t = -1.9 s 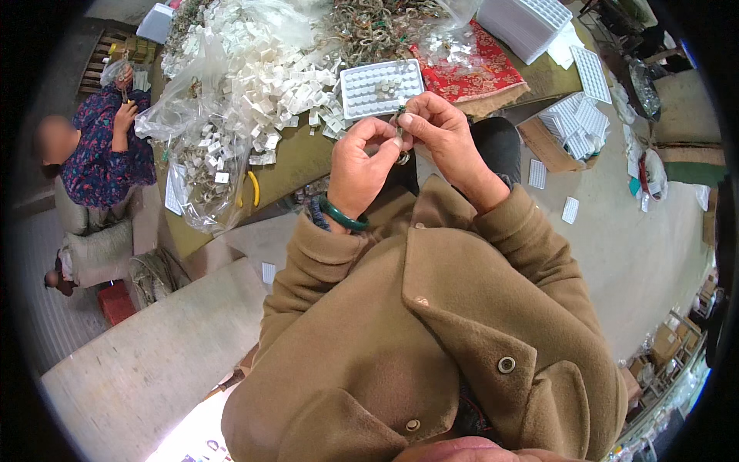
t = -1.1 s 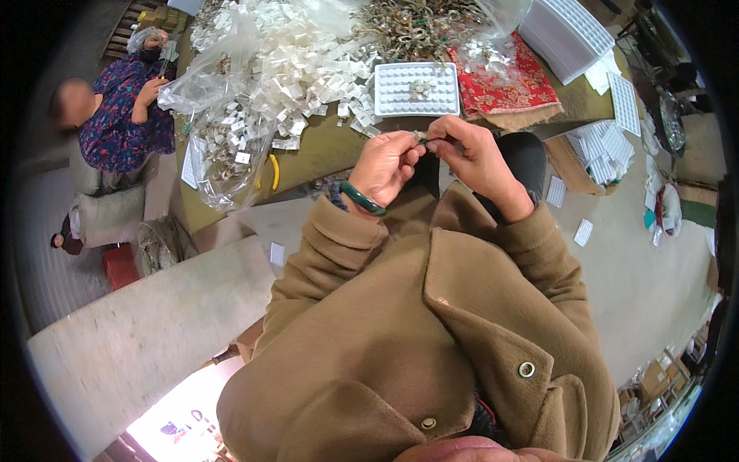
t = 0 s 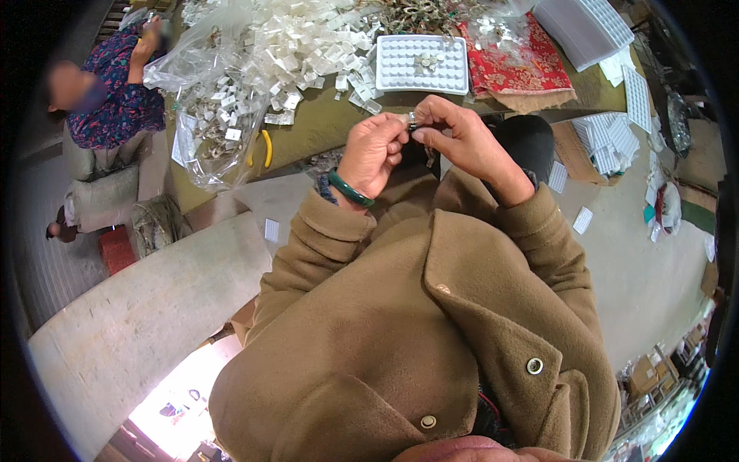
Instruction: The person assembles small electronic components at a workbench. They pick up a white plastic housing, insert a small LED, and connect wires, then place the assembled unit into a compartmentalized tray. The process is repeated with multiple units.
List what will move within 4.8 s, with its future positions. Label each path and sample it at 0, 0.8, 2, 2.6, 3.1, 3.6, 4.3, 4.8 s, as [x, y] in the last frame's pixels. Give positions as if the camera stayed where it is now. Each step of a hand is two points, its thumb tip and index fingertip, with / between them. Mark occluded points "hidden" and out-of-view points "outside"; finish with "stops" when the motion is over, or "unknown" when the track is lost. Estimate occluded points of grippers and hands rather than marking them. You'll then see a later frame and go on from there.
coiled LED wire string with green circuit board: [420, 134] [450, 154] [435, 138] [401, 77] [413, 112] [374, 92] [344, 89] [358, 74]
white hinged plastic battery housing: hidden hidden [349, 93] [367, 102] [374, 71] [345, 53] [322, 49] [334, 53]
left hand: [401, 119]/[401, 125] [419, 121]/[419, 115] [369, 90]/[355, 95] [357, 93]/[361, 91] [383, 89]/[384, 74] [348, 73]/[349, 58] [320, 71]/[322, 57] [339, 72]/[341, 57]
right hand: [422, 132]/[420, 126] [446, 118]/[433, 111] [423, 123]/[422, 121] [403, 81]/[406, 80] [404, 84]/[404, 83] [368, 69]/[368, 67] [334, 70]/[335, 68] [359, 74]/[346, 56]

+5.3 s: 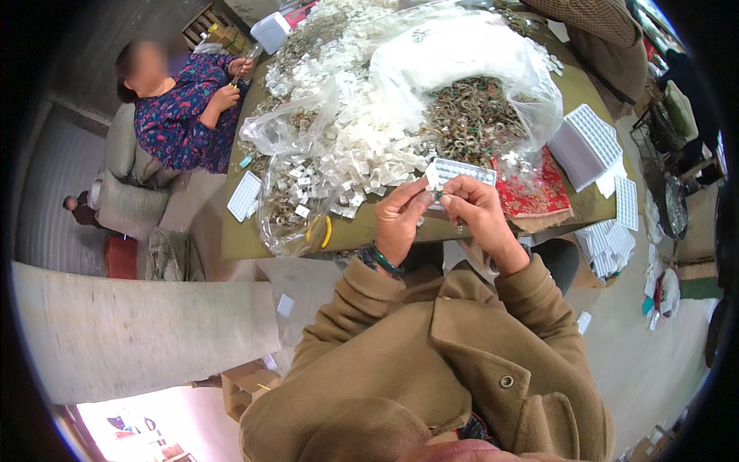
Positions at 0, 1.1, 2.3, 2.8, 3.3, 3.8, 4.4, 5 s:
coiled LED wire string with green circuit board: [453, 215] [466, 219] [461, 219] [455, 227] [460, 240] [463, 234] [461, 228] [453, 223]
white hinged plastic battery housing: [434, 181] [444, 187] [436, 191] [434, 200] [443, 214] [448, 209] [446, 202] [450, 200]
left hand: [427, 198]/[428, 180] [434, 199]/[435, 181] [427, 192]/[439, 186] [420, 204]/[433, 200] [443, 226]/[447, 222] [445, 220]/[452, 216] [443, 211]/[448, 208] [449, 215]/[452, 208]
right hand: [445, 198]/[445, 199] [459, 194]/[458, 195] [464, 202]/[467, 193] [457, 218]/[460, 213] [483, 182]/[483, 175] [479, 182]/[479, 175] [473, 184]/[477, 180] [462, 211]/[460, 207]

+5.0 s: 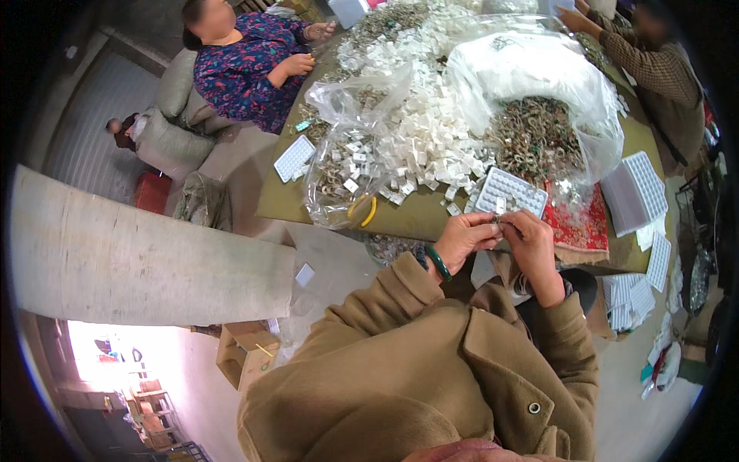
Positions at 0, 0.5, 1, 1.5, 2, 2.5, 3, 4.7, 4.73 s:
coiled LED wire string with green circuit board: [497, 234] [499, 243] [501, 246] [508, 251] [501, 254] [505, 246] [510, 268] [501, 277] [500, 276]
white hinged plastic battery housing: [499, 211] [490, 217] [493, 221] [508, 224] [504, 223] [513, 216] [521, 237] [521, 247] [522, 247]
left hand: [495, 226]/[498, 220] [492, 218]/[497, 225] [491, 219]/[496, 224] [501, 231]/[506, 233] [500, 232]/[507, 228] [501, 231]/[510, 225] [508, 241]/[517, 247] [519, 244]/[527, 252] [519, 243]/[527, 252]
right hand: [508, 225]/[507, 221] [520, 211]/[521, 205] [524, 211]/[527, 205] [514, 238]/[511, 232] [510, 233]/[509, 225] [514, 228]/[520, 216] [520, 239]/[507, 236] [562, 226]/[566, 221] [562, 227]/[566, 222]

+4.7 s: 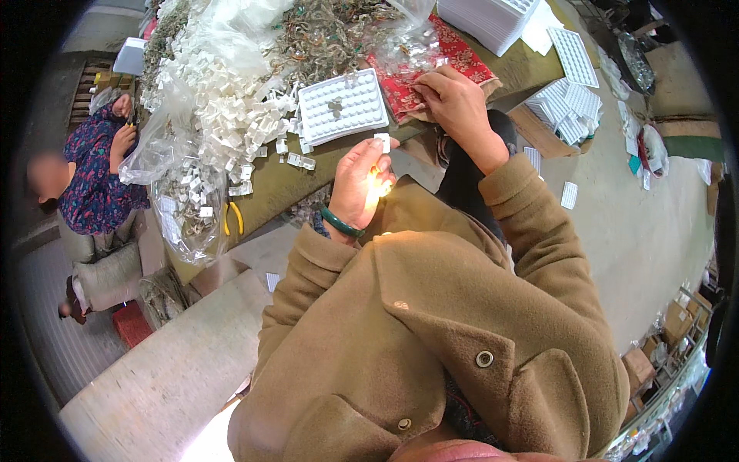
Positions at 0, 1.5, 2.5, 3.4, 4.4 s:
coiled LED wire string with green circuit board: hidden hidden [412, 41] [351, 92] [358, 143]
left hand: [376, 141]/[394, 142] [365, 131]/[381, 134] [368, 129]/[381, 130] [342, 118]/[333, 108] [350, 166]/[351, 163]
right hand: [420, 88]/[423, 81] [394, 132]/[390, 125] [406, 40]/[412, 36] [349, 91]/[345, 83] [360, 139]/[356, 133]

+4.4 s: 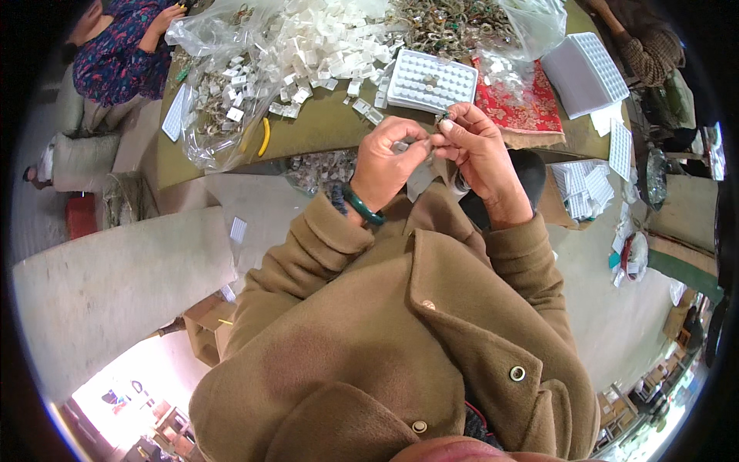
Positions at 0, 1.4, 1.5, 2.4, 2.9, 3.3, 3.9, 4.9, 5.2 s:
coiled LED wire string with green circuit board: hidden [376, 207] [379, 210] hidden hidden [404, 208] [408, 209] [404, 187] [399, 180]
coiled LED wire string with green circuit board: [442, 122] [411, 168] [418, 172] [408, 173] [424, 176] [439, 172] [430, 169] [437, 154] [432, 149]
white hinged plastic battery housing: [367, 111] [395, 161] [390, 154] [403, 131] [415, 132] [404, 137] [402, 134] [415, 125] [413, 114]
left hand: [423, 139]/[424, 137] [384, 157]/[395, 152] [385, 163]/[397, 151] [396, 150]/[399, 130] [411, 147]/[414, 138] [396, 139]/[410, 133] [386, 134]/[401, 130] [413, 139]/[423, 134] [407, 127]/[417, 121]
right hand: [447, 120]/[446, 114] [406, 151]/[406, 156] [410, 150]/[409, 155] [412, 157]/[410, 156] [418, 156]/[421, 150] [438, 154]/[445, 144] [431, 151]/[435, 147] [443, 85]/[441, 76] [438, 91]/[436, 80]

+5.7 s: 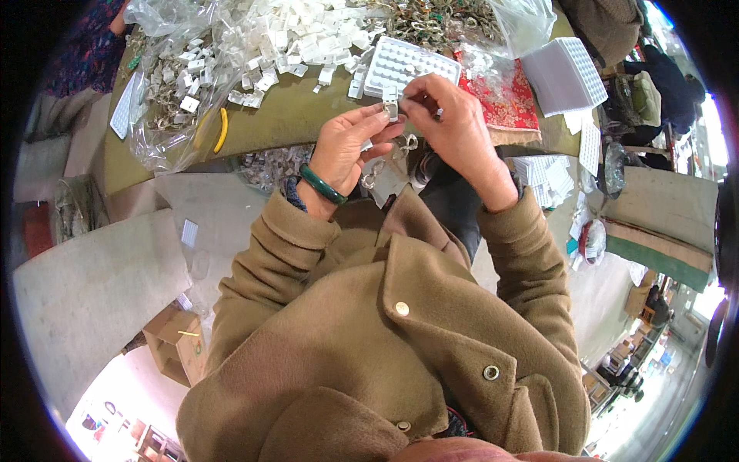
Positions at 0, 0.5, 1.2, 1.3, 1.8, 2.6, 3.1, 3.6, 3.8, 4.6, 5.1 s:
coiled LED wire string with green circuit board: [372, 179] [382, 176] [379, 172] [378, 172] [385, 187] [400, 191] [410, 223] [416, 210] [416, 205] [411, 196] [400, 189]
coiled LED wire string with green circuit board: [408, 144] [404, 143] [408, 135] [406, 138] [414, 160] [430, 169] [431, 188] [435, 170] [435, 178] [422, 188] [417, 186]
white hinged plastic battery housing: [390, 103] [393, 105] [385, 99] [386, 99] [410, 114] [429, 113] [435, 135] [429, 144] [432, 150] [438, 154] [427, 131]
left hand: [381, 115]/[391, 109] [387, 118]/[395, 114] [385, 111]/[396, 111] [387, 115]/[397, 111] [406, 129]/[413, 125] [416, 132]/[427, 131] [416, 135]/[433, 146] [413, 133]/[429, 147] [417, 140]/[429, 151] [433, 148]/[446, 155] [412, 125]/[428, 133]
right hand: [413, 106]/[415, 95] [410, 121]/[402, 113] [431, 74]/[430, 66] [426, 86]/[425, 79] [425, 125]/[422, 116] [429, 116]/[413, 119] [439, 128]/[419, 123] [430, 156]/[431, 126] [437, 161]/[436, 136] [475, 92]/[479, 88] [462, 121]/[456, 115]

